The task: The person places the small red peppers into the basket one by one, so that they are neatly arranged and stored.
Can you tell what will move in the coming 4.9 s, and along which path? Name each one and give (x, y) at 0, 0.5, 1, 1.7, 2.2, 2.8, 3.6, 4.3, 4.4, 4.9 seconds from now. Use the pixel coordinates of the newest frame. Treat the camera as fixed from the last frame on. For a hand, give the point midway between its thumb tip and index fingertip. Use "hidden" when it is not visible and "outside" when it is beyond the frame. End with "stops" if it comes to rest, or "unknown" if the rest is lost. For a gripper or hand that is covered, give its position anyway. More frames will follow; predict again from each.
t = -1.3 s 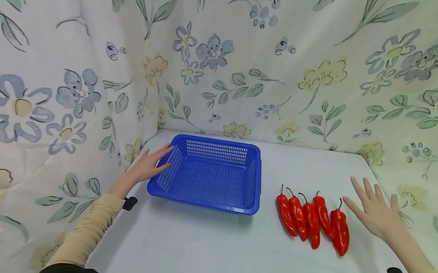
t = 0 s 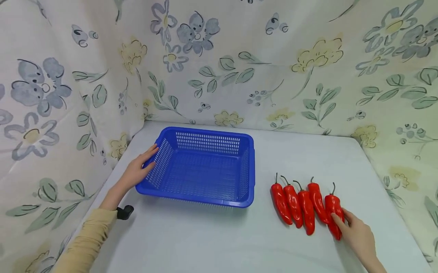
small red pepper: (334, 215) (338, 216) (340, 206) (283, 167) (221, 163) (191, 165) (174, 166) (171, 174) stops
right hand: (338, 213) (343, 214) (347, 203) (286, 164) (223, 159) (192, 163) (175, 167) (179, 167) (181, 167) (209, 177)

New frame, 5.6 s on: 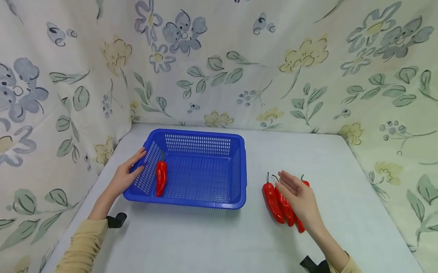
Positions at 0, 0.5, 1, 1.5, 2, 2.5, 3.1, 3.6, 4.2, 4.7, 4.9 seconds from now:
small red pepper: (309, 199) (309, 199) (307, 198) (309, 198) (314, 195) (312, 190) (309, 184) (304, 176) (279, 164) (246, 162) (231, 162)
right hand: (279, 179) (314, 190) (311, 198) (312, 199) (318, 195) (315, 190) (314, 182) (308, 174) (282, 164) (248, 160) (232, 161)

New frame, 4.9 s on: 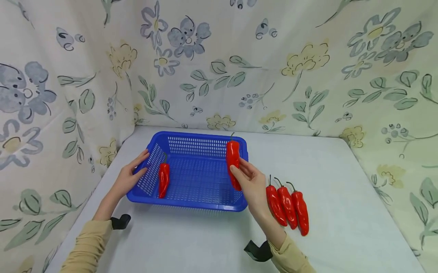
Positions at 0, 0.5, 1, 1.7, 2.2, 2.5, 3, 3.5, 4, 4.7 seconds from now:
small red pepper: (234, 164) (200, 166) (181, 167) (174, 168) (172, 173) (173, 176) stops
right hand: (235, 163) (200, 164) (181, 164) (172, 169) (170, 177) (171, 180) (174, 176) (173, 165) (198, 170) (270, 177)

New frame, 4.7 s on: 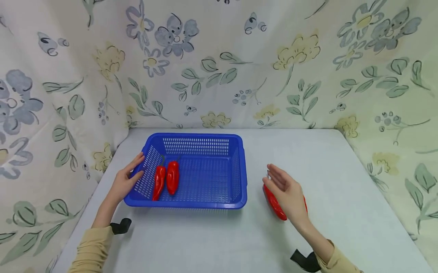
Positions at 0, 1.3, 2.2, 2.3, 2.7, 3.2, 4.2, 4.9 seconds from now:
small red pepper: (300, 205) (300, 205) (299, 205) (299, 205) (300, 205) (302, 203) (306, 194) (307, 189)
right hand: (267, 173) (303, 191) (302, 199) (301, 198) (302, 198) (306, 195) (310, 186) (312, 179)

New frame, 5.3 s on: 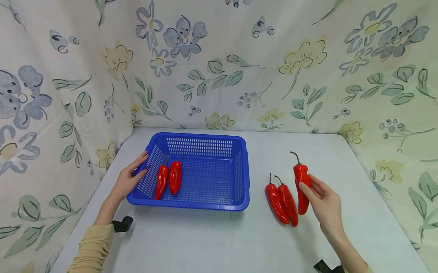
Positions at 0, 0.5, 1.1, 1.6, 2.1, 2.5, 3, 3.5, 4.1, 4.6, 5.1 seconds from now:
small red pepper: (302, 188) (282, 176) (250, 171) (227, 169) (200, 169) (190, 169) (186, 174) (188, 177) (184, 182) stops
right hand: (308, 179) (285, 168) (252, 162) (228, 160) (200, 159) (190, 160) (186, 167) (188, 171) (189, 171) (192, 164) (192, 164)

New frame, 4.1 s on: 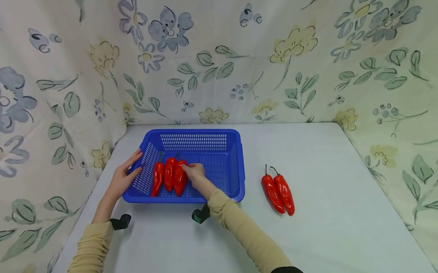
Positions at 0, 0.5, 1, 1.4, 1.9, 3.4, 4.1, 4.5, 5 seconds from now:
right hand: (184, 167) (187, 159) (186, 159) (199, 164) (224, 164) (289, 180) (287, 188) stops

